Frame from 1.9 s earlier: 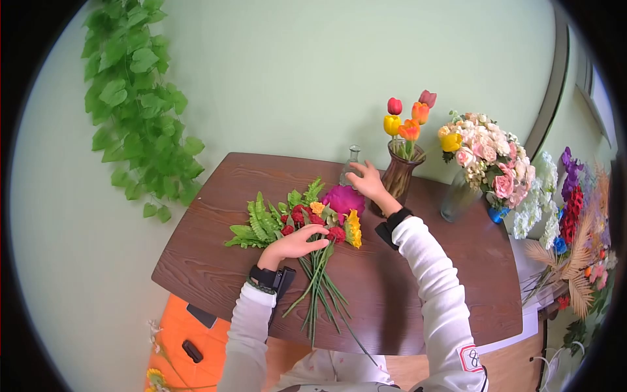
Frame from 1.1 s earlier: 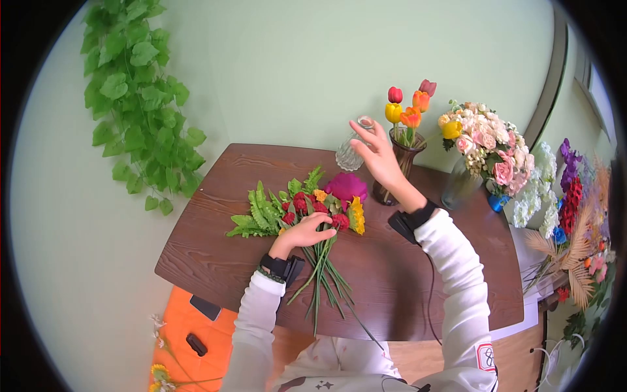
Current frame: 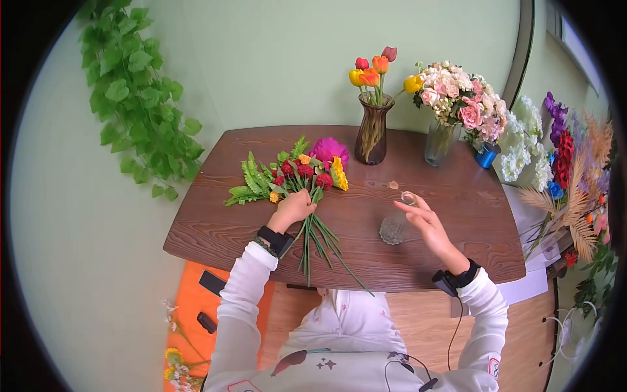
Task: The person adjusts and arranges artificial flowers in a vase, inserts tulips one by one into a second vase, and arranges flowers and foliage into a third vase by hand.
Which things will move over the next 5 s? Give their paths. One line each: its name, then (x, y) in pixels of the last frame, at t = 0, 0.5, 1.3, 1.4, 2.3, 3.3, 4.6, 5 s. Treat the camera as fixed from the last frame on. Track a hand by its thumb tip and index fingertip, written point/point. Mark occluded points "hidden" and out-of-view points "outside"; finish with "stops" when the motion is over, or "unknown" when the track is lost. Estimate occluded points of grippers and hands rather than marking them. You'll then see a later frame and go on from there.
large magenta peony: (329, 153) (330, 140) (333, 146) (336, 146) (330, 146) (326, 135) (456, 114) (442, 174)
yellow sunflower: (338, 173) (344, 161) (351, 170) (353, 170) (348, 170) (341, 163) (359, 170) (359, 170)
red carnation with leaf: (323, 181) (321, 163) (329, 166) (330, 166) (361, 178) (363, 189) stops
left hand: (314, 207)/(306, 202) (315, 189)/(307, 191) (323, 191)/(317, 194) (324, 190)/(319, 192) (320, 187)/(318, 188) (297, 171)/(293, 160) (320, 193)/(323, 183) (288, 216)/(283, 212)
right hand: (408, 217)/(397, 205) (408, 226)/(397, 211) (337, 234)/(335, 210) (324, 226)/(330, 207) (344, 201)/(343, 202) (321, 188)/(318, 190) (448, 204)/(443, 196) (445, 237)/(444, 238)

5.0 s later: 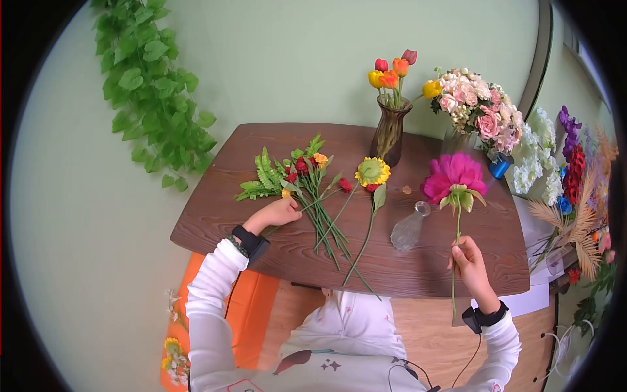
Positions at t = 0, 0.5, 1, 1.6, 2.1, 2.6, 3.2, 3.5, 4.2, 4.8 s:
large magenta peony: (456, 182) (452, 194) stops
red carnation with leaf: (344, 184) (337, 177) (360, 175) stops
bunch of red and orange carnations: (307, 173) (307, 173) (307, 173) (307, 173) (309, 173) (313, 169) (349, 169) (336, 172) stops
left hand: (299, 214)/(294, 210) (325, 217)/(322, 212) (297, 200)/(293, 188) (288, 205)/(292, 203) (312, 199)/(311, 203) (328, 201)/(325, 188) (343, 198)/(348, 187) (308, 200)/(314, 193) (279, 190)/(280, 188) (299, 201)/(302, 203)
right hand: (455, 246)/(453, 247) (448, 235)/(448, 237) (443, 235)/(444, 238) stops

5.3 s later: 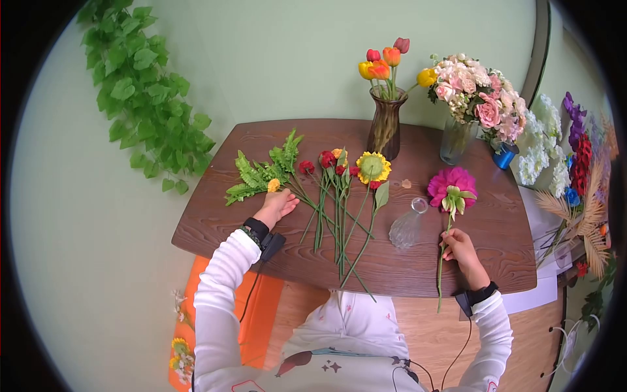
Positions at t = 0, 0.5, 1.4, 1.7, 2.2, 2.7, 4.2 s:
large magenta peony: (452, 191) (452, 192) (453, 192) (453, 191) (454, 191) (454, 192) (609, 197)
fern bunch with yellow carnation: (267, 172) (266, 165) (253, 102) (327, 71) (416, 75) (427, 136) (424, 137)
left hand: (289, 190)/(290, 193) (284, 187)/(283, 188) (271, 130)/(273, 135) (359, 139)/(349, 128) (422, 150)/(412, 138) (419, 198)/(417, 192) (424, 194)/(429, 194)
right hand: (445, 235)/(444, 237) (444, 235)/(443, 237) (444, 234)/(444, 237) (444, 234)/(444, 237) (444, 235)/(444, 239) (444, 235)/(443, 238) (534, 195)/(528, 188)

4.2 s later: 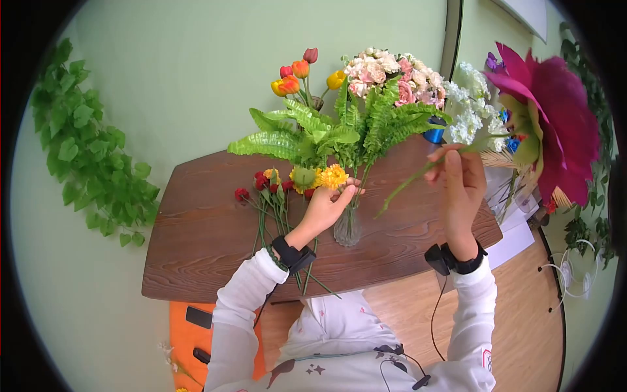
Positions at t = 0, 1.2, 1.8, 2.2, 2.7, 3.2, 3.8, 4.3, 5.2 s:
large magenta peony: (544, 127) (368, 94) (351, 123) (375, 136) (382, 143) stops
yellow sunflower: (304, 178) (304, 178) (304, 178) (304, 178) (304, 178) (304, 178) (304, 178) (271, 175) (221, 200)
fern bunch with yellow carnation: (338, 135) (290, 140) (266, 148) (291, 149) (293, 148) stops
left hand: (352, 187)/(358, 186) (349, 183)/(358, 181) (346, 188)/(351, 177) (346, 190)/(352, 181) (346, 207)/(350, 192) (280, 218)/(272, 215) (306, 211)/(298, 214) (284, 194)/(284, 200) (228, 220)/(223, 222)
right hand: (452, 153)/(445, 149) (365, 162)/(367, 158) (355, 184)/(359, 175) (354, 191)/(356, 181) (359, 194)/(361, 182) (375, 220)/(378, 213) (355, 246)/(352, 248) (344, 253)/(340, 256) (302, 239)/(309, 227)

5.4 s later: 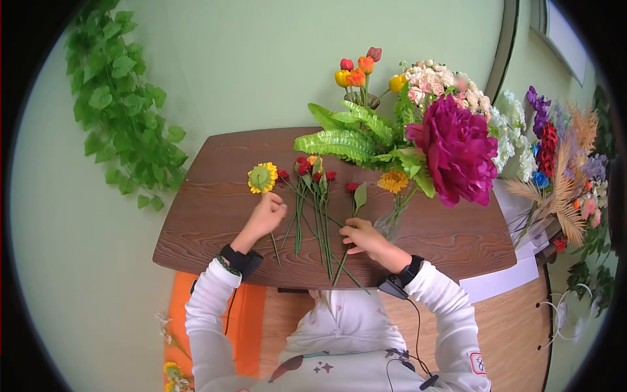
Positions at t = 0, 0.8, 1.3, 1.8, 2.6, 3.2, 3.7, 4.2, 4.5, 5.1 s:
large magenta peony: (455, 151) (455, 151) (455, 151) (455, 151) (455, 151) (455, 151) (451, 151) (411, 135) stops
fern bunch with yellow carnation: (368, 137) (368, 137) (368, 137) (368, 137) (368, 137) (368, 137) (365, 138) (347, 136) stops
red carnation with leaf: (356, 191) (338, 195) (338, 196) (337, 196) (345, 182) (354, 226) (547, 228) (535, 155) (496, 137) (454, 160)
left hand: (285, 207)/(279, 203) (343, 239)/(337, 232) (336, 245)/(329, 244) (329, 236)/(326, 235) (348, 225)/(346, 228) (343, 235)/(346, 228) (418, 203)/(413, 184) (412, 189)/(415, 182) (416, 191)/(417, 178) (413, 195)/(411, 184)
right hand: (342, 230)/(347, 224) (342, 230)/(338, 230) (344, 231)/(339, 233) (342, 233)/(338, 229) (350, 219)/(344, 223) (359, 269)/(350, 265) (502, 235)/(495, 225) (497, 165)/(485, 158) (459, 161)/(450, 164) (418, 190)/(417, 188)

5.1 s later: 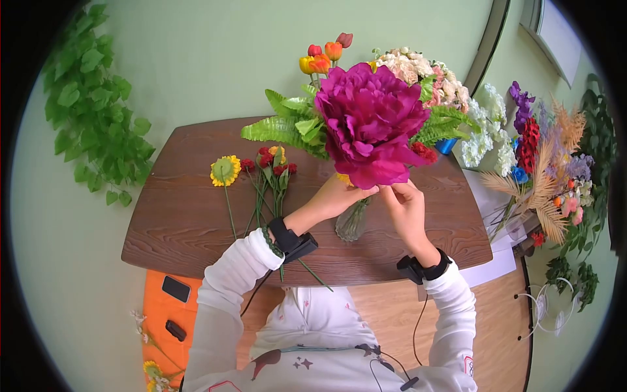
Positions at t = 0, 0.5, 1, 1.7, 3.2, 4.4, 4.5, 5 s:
fern bunch with yellow carnation: (302, 123) (302, 120) (299, 117) (299, 117) (442, 133) (439, 123) (441, 124) (442, 131)
red carnation with leaf: (423, 153) (429, 169) (428, 173) (428, 173) (428, 173) hidden hidden hidden
red carnation with leaf: (292, 170) (292, 170) (292, 170) (308, 156) (534, 190) (425, 156) (426, 156) (427, 161)
left hand: (377, 189)/(376, 177) (358, 196)/(362, 181) (283, 206)/(278, 200) (302, 202)/(297, 203) (357, 189)/(351, 181) (359, 190)/(357, 172) (358, 191)/(356, 173) (342, 192)/(342, 190)
right hand: (383, 184)/(382, 182) (379, 195)/(383, 191) (378, 210)/(380, 209) (346, 227)/(344, 225) (473, 192)/(472, 185) (380, 184)/(389, 183) (380, 185)/(388, 184) (395, 197)/(399, 195)

